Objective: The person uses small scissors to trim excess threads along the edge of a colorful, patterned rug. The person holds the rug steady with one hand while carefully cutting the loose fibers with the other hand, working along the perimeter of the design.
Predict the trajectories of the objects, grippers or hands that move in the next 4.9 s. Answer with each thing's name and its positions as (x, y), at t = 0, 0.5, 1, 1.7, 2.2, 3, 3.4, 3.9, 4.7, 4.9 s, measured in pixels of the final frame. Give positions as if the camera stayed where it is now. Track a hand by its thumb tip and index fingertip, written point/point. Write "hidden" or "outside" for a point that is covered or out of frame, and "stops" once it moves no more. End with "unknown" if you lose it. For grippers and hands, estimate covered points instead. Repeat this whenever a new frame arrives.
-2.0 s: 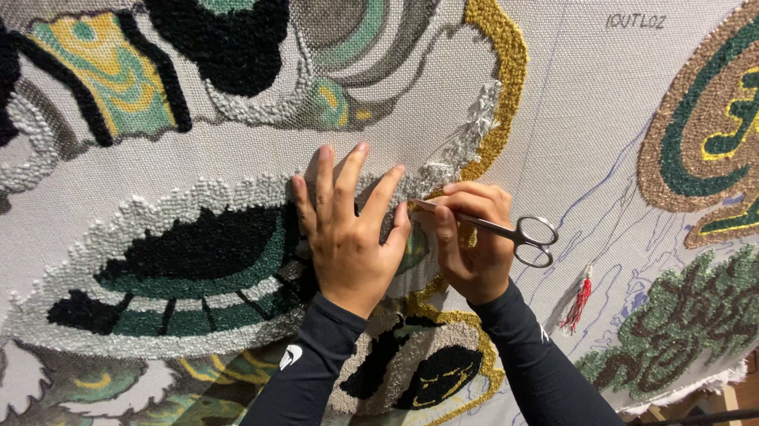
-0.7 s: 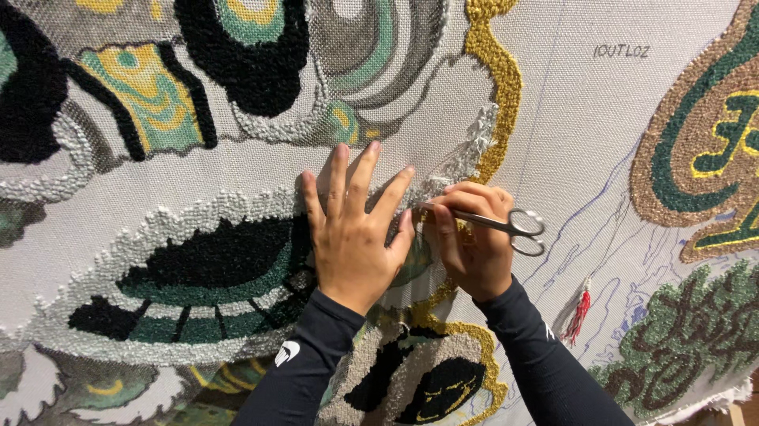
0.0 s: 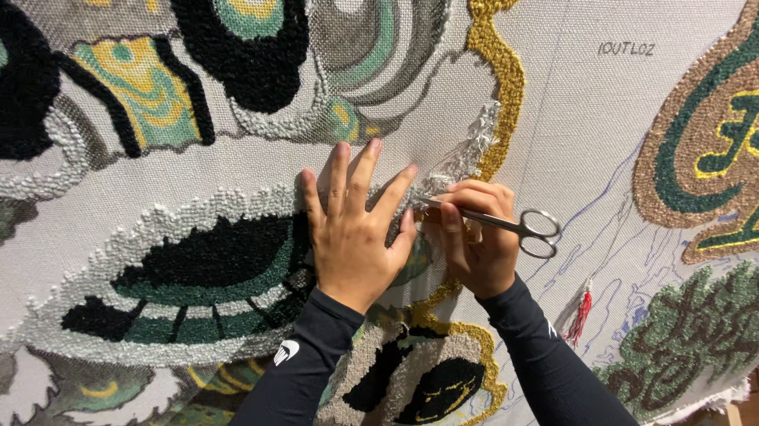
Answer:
small metal scissors: (500, 224) (474, 225) (491, 220) (492, 217) (494, 218) (481, 221) (494, 220) (502, 223) (499, 218) (495, 219)
right hand: (444, 205)/(445, 198) (426, 203)/(431, 198) (437, 202)/(436, 195) (437, 202)/(437, 196) (440, 201)/(438, 196) (431, 202)/(433, 196) (441, 201)/(441, 198) (447, 201)/(448, 198) (442, 202)/(441, 199) (441, 203)/(439, 200)

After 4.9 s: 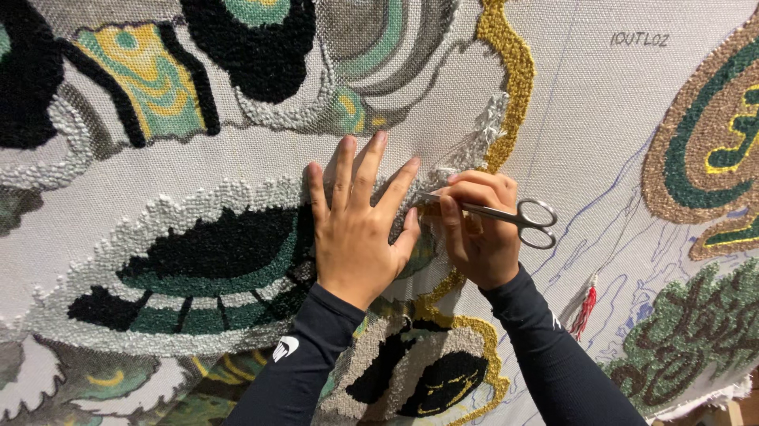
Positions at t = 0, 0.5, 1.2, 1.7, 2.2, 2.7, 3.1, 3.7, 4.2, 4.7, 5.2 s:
small metal scissors: (500, 214) (505, 217) (502, 217) (493, 217) (491, 217) (500, 220) (488, 216) (479, 214) (483, 216) (490, 216) (493, 217)
right hand: (445, 198)/(444, 195) (449, 199)/(450, 194) (447, 197)/(445, 196) (440, 199)/(439, 194) (438, 200)/(441, 195) (444, 200)/(446, 196) (433, 196)/(432, 191) stops

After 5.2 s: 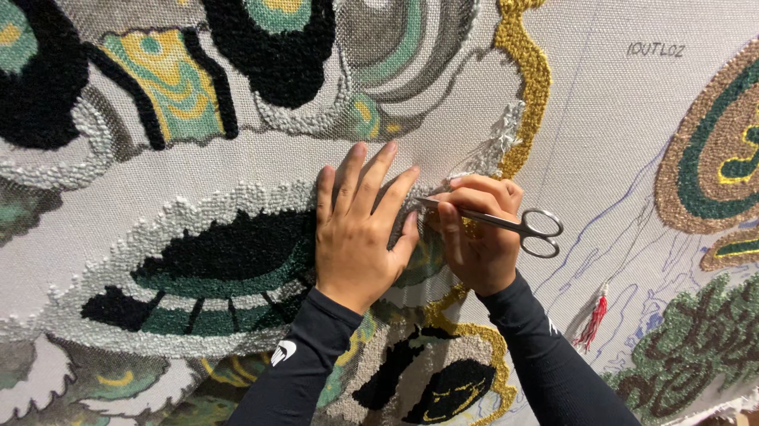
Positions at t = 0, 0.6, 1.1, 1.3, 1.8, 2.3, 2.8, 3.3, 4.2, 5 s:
small metal scissors: (504, 222) (508, 220) (483, 217) (501, 219) (501, 220) (477, 221) (498, 224) (500, 225) (477, 226) (481, 222)
right hand: (442, 203)/(443, 199) (445, 201)/(448, 195) (427, 201)/(431, 198) (440, 202)/(439, 198) (441, 202)/(441, 198) (424, 204)/(429, 200) (437, 202)/(435, 200) (440, 209)/(441, 204) (427, 209)/(431, 204) (432, 201)/(434, 200)

